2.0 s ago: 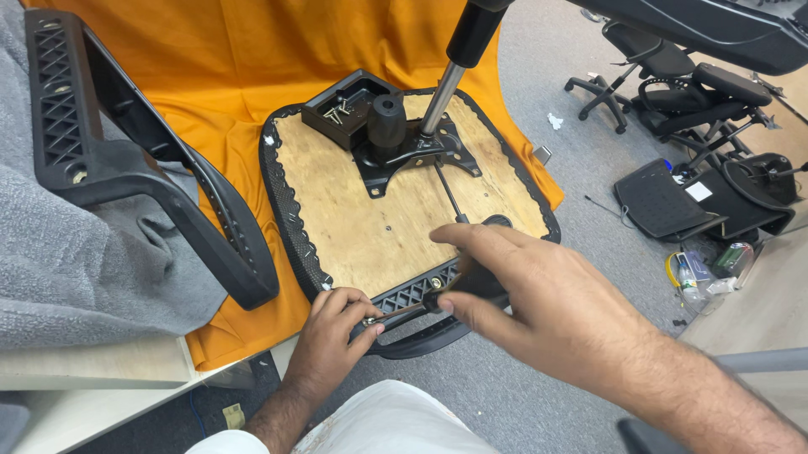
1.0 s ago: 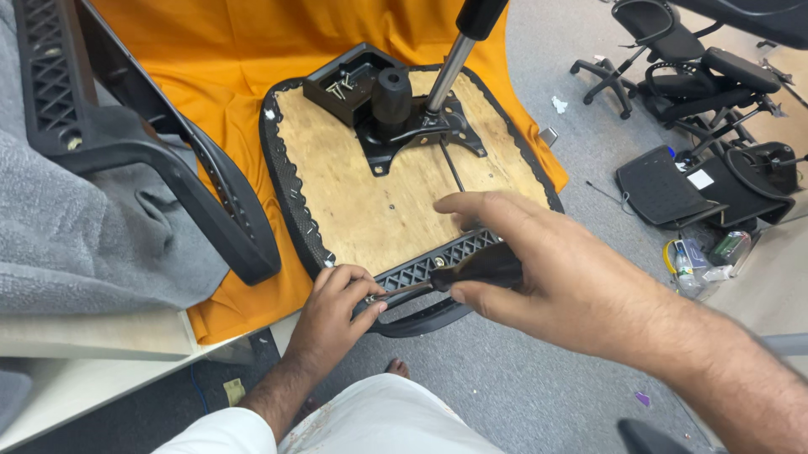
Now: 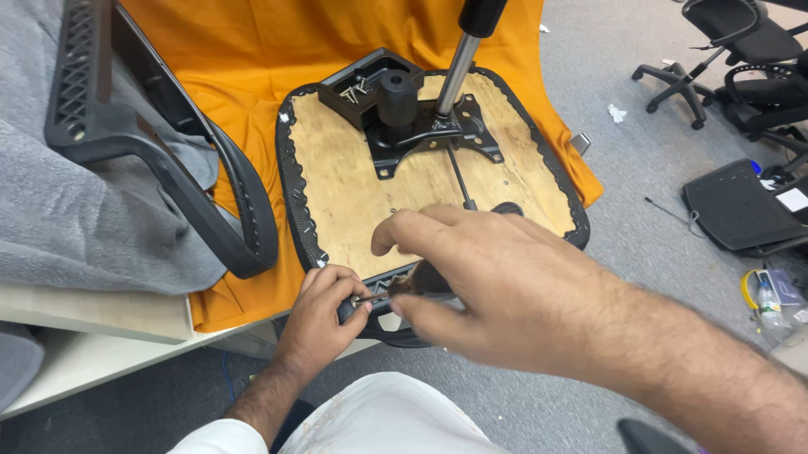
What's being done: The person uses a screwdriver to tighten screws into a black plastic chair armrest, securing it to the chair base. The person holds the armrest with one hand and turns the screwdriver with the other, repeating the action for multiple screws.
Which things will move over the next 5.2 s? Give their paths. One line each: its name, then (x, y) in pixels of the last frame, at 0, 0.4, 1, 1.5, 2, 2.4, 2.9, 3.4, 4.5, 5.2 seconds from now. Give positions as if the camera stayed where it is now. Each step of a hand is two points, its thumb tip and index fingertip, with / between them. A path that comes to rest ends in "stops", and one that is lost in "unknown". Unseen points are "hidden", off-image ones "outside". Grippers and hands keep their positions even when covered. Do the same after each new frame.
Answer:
black-handled screwdriver: (409, 285) (404, 278) (414, 271) (407, 269) (391, 273) (376, 265) (380, 267) (384, 268) (375, 277) (391, 273)
right hand: (413, 312)/(393, 256) (409, 299)/(387, 248) (416, 282)/(401, 227) (383, 289)/(362, 223) (377, 291)/(357, 230) (376, 281)/(335, 223) (360, 285)/(320, 233) (367, 284)/(348, 222) (356, 302)/(314, 226) (359, 296)/(328, 193)

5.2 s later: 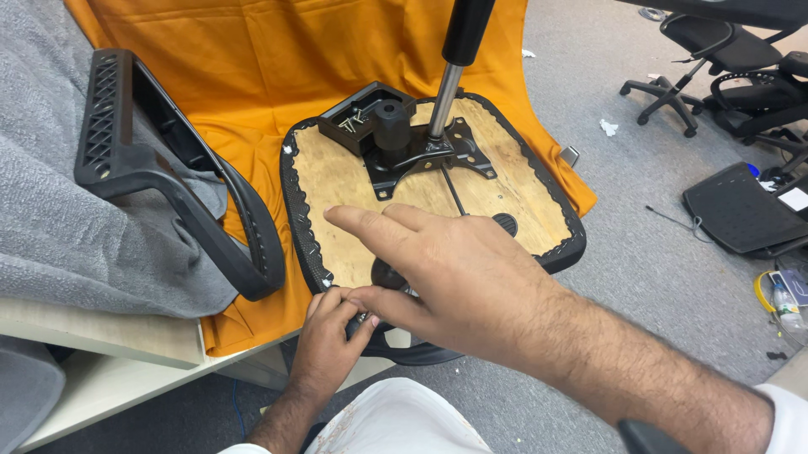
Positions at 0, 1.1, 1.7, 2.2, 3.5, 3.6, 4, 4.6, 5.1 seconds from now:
black-handled screwdriver: (384, 279) (420, 255) (412, 259) (390, 281) (419, 302) (423, 308) (375, 290) (376, 274) (336, 287)
small metal screw: (361, 317) hidden (341, 303) hidden (335, 306) (334, 306) (339, 303) hidden hidden
left hand: (374, 321)/(363, 309) (362, 318)/(373, 302) (377, 307)/(363, 286) (377, 302)/(377, 294) (382, 309)/(368, 289) (377, 305)/(370, 295) (374, 301)/(369, 296) (372, 304)/(371, 291) (379, 308)/(375, 295)
right hand: (355, 301)/(324, 208) (432, 239)/(422, 174) (428, 240)/(437, 216) (415, 288)/(398, 263) (434, 314)/(431, 294) (422, 317)/(423, 299) (420, 307)/(388, 286) (394, 282)/(365, 247) (362, 304)/(341, 278)

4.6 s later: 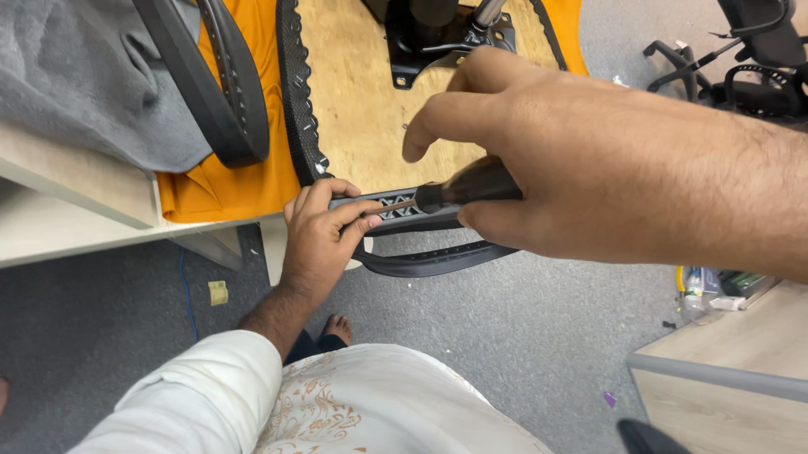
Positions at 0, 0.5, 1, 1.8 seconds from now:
black-handled screwdriver: (437, 195) (403, 201) (409, 206) (417, 213)
right hand: (460, 211)/(429, 157) (434, 232)/(412, 192) (435, 246)/(382, 167) (419, 246)/(398, 181)

